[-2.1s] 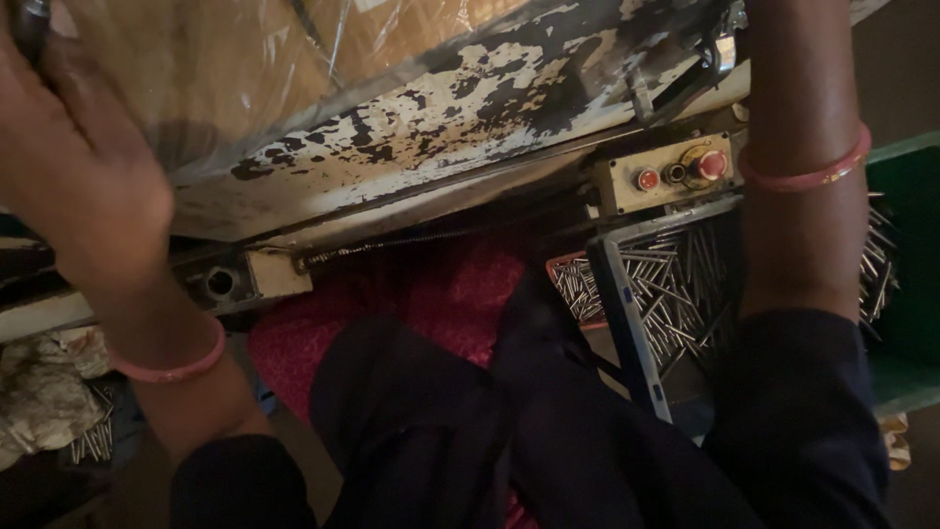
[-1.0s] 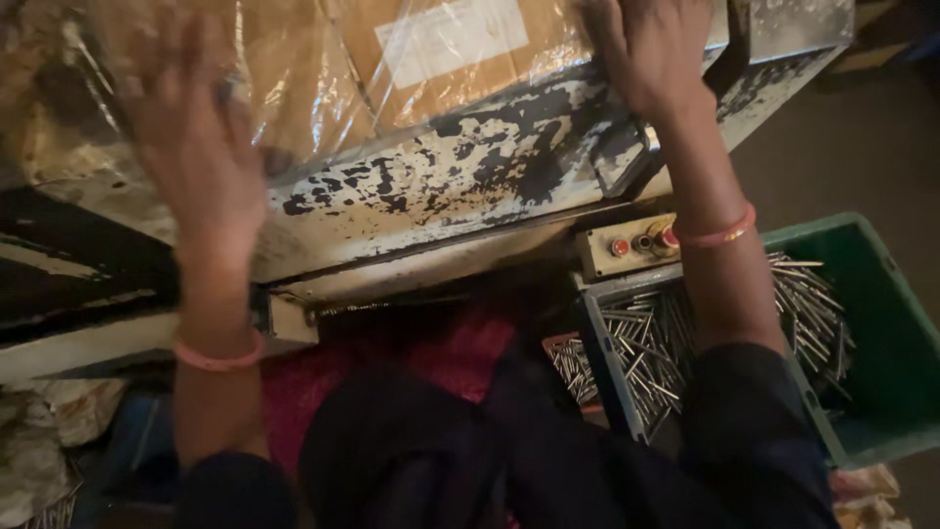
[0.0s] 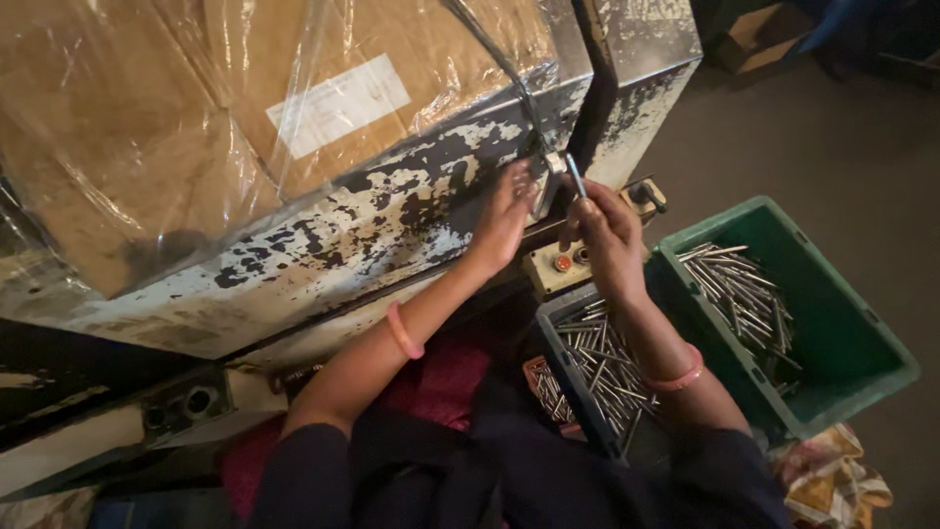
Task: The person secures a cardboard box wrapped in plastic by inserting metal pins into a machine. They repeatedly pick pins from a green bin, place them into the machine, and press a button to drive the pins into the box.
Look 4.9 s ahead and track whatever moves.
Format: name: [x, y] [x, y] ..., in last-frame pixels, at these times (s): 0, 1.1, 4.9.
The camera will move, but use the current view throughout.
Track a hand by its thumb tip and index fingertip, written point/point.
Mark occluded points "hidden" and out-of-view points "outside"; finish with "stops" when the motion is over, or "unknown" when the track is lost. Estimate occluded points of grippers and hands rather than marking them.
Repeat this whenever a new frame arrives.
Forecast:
sliding machine door covered with plastic-wrapped cardboard: [279, 154] outside outside
steel pin: [576, 178] [425, 229] hidden
left hand: [538, 181]/[540, 162] [280, 268]/[296, 286] [185, 381]/[171, 391]
right hand: [583, 204]/[567, 185] [448, 203]/[431, 208] outside

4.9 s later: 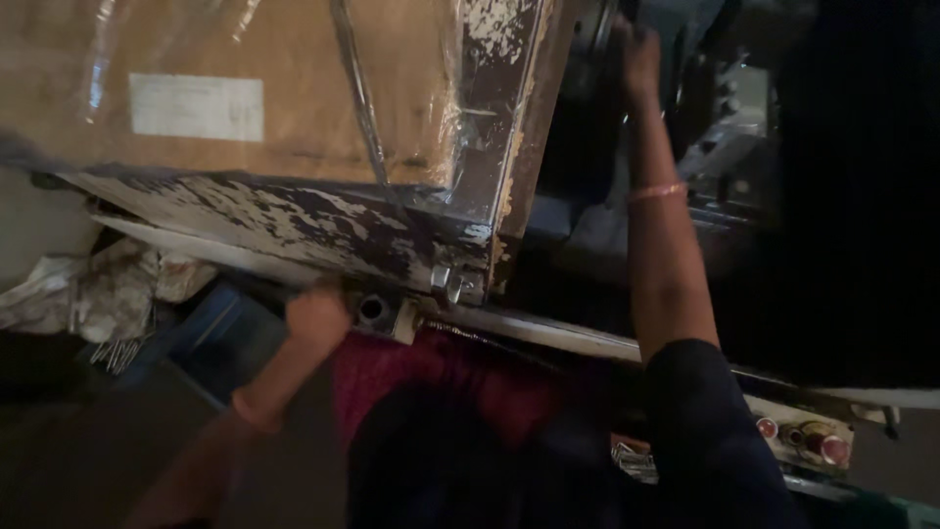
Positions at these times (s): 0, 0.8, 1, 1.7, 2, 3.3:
sliding machine door covered with plastic-wrapped cardboard: [250, 140] [281, 143] [383, 223] [595, 237] [627, 245] [558, 253]
steel pin: hidden [647, 259] [686, 313] outside [851, 528] hidden
left hand: [355, 300]/[340, 298] [461, 306]/[407, 262] [471, 334]/[417, 286] [733, 452]/[706, 356] [800, 462]/[788, 373] [702, 513]/[710, 485]
right hand: outside [623, 233]/[600, 239] [695, 328]/[687, 327] [861, 527]/[843, 504] outside/[863, 520] [741, 528]/[752, 508]

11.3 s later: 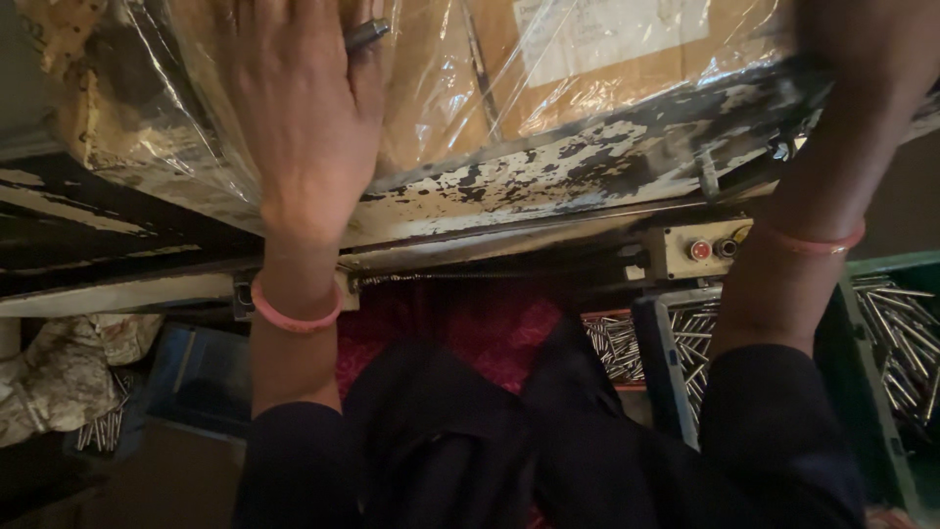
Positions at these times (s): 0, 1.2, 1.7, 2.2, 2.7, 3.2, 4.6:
sliding machine door covered with plastic-wrapped cardboard: [477, 103] [477, 103] [477, 103] [477, 103] [477, 103] [477, 103] outside
steel pin: [364, 35] [360, 30] [361, 26] [369, 20] [513, 96] [778, 156] [523, 45]
left hand: [370, 37]/outside [363, 28]/outside [364, 33]/outside [373, 10]/outside [526, 86]/outside [765, 168]/[791, 121] [381, 184]/[379, 213]

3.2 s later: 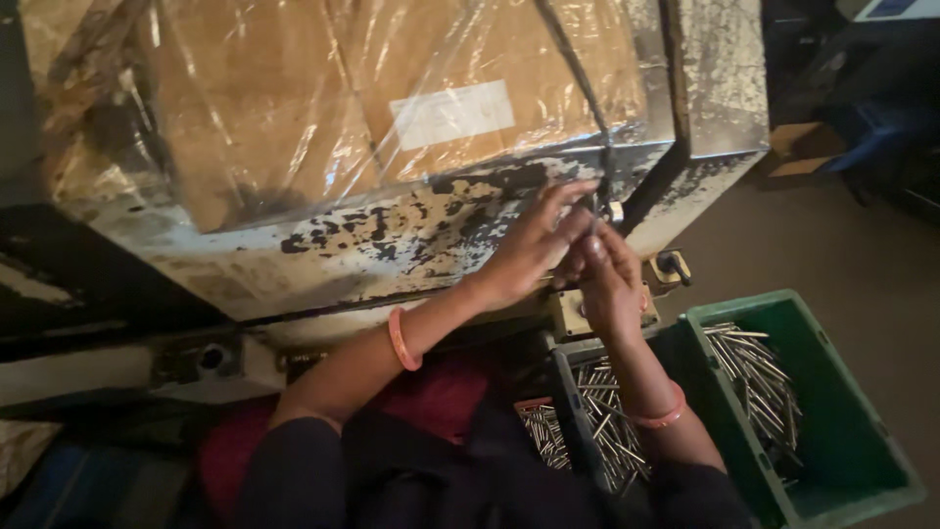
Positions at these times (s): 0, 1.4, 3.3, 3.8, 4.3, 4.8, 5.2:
sliding machine door covered with plastic-wrapped cardboard: [382, 154] outside outside outside outside outside outside
steel pin: [592, 217] [416, 151] hidden hidden hidden hidden hidden
left hand: [578, 222]/[593, 193] [297, 254]/[295, 282] [217, 324]/[214, 314] [192, 369]/[190, 373] [188, 348]/[191, 365] [189, 341]/[174, 347] [286, 290]/[277, 267]
right hand: [590, 244]/[574, 228] [417, 144]/[404, 140] unknown

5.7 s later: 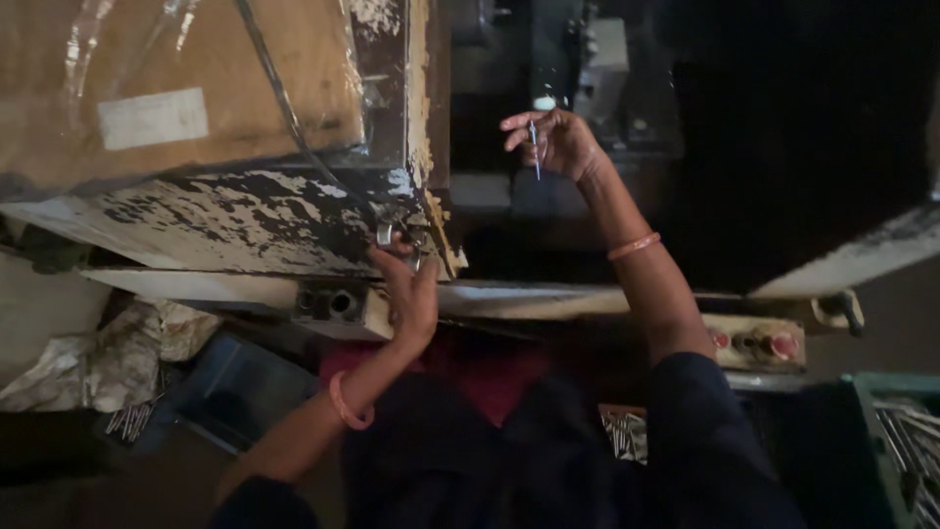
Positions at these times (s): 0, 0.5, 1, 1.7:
sliding machine door covered with plastic-wrapped cardboard: [198, 140] [434, 183] [528, 194] [506, 207]
left hand: [434, 265]/[396, 234] [579, 320]/[533, 266] [744, 338]/[717, 262] [715, 359]/[720, 283]
right hand: [539, 112]/[497, 121] [692, 298]/[685, 295] [718, 353]/[733, 346] [790, 454]/[793, 445]

